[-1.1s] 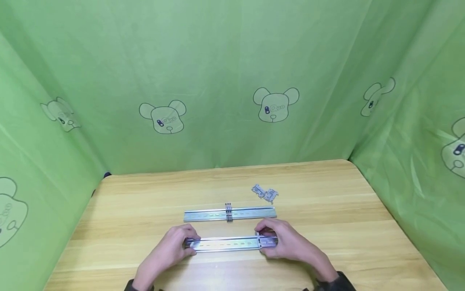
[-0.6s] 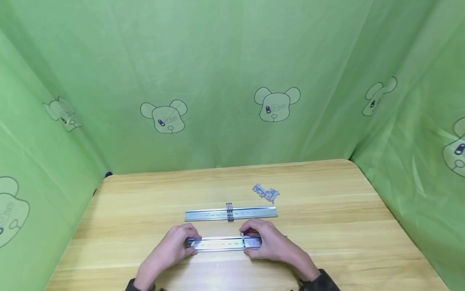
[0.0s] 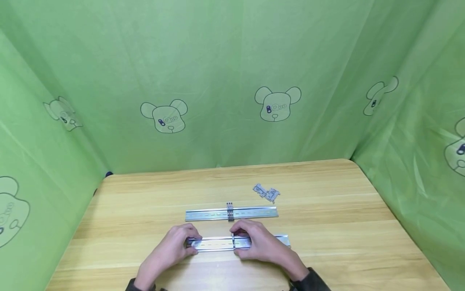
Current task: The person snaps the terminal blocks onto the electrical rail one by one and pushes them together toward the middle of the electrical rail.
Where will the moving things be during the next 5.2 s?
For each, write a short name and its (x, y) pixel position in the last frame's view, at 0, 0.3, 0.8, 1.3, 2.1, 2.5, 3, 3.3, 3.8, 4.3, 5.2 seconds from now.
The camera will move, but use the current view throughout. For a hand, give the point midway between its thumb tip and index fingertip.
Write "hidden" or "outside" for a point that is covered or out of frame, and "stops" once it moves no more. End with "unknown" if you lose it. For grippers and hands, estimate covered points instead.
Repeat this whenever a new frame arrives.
gray terminal block: (260, 190) (260, 190) (260, 190) (260, 190) (259, 189) (258, 190) (257, 186) (262, 192) (273, 209) (283, 227) (292, 238)
right hand: (244, 240) (241, 240) (241, 239) (267, 200) (271, 191) (269, 190) (264, 188) (268, 192) (281, 210) (293, 225) (303, 238)

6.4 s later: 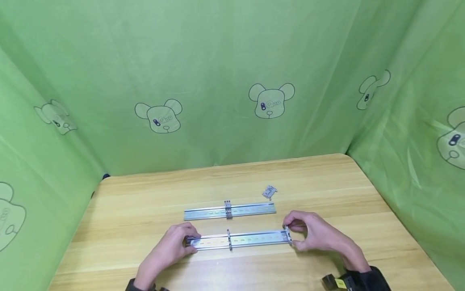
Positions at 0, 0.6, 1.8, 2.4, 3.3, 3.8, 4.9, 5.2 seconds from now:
gray terminal block: (288, 235) (286, 234) (253, 236) (240, 238) (232, 239) stops
right hand: (299, 235) (297, 234) (264, 236) (251, 236) (243, 237) (253, 219) (276, 190) (280, 188)

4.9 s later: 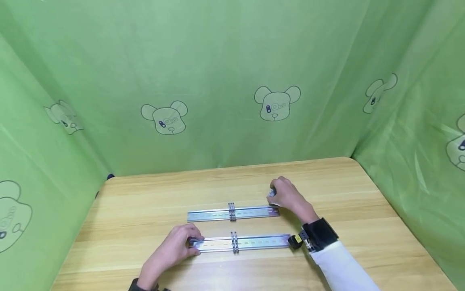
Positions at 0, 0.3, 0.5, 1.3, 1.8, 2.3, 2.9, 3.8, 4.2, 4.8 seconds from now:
gray terminal block: (272, 193) (278, 194) (280, 199) (289, 228) (294, 238) (291, 238) (283, 238) (251, 240) (243, 241) (238, 242)
right hand: (280, 192) (285, 191) (287, 197) (300, 227) (306, 235) (304, 237) (294, 238) (262, 240) (254, 240) (248, 241)

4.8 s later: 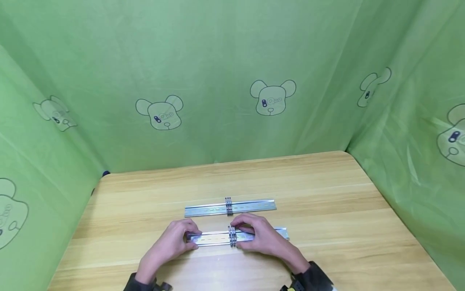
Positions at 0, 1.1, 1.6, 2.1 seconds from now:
right hand: (245, 235) (240, 236) (242, 234) (279, 234)

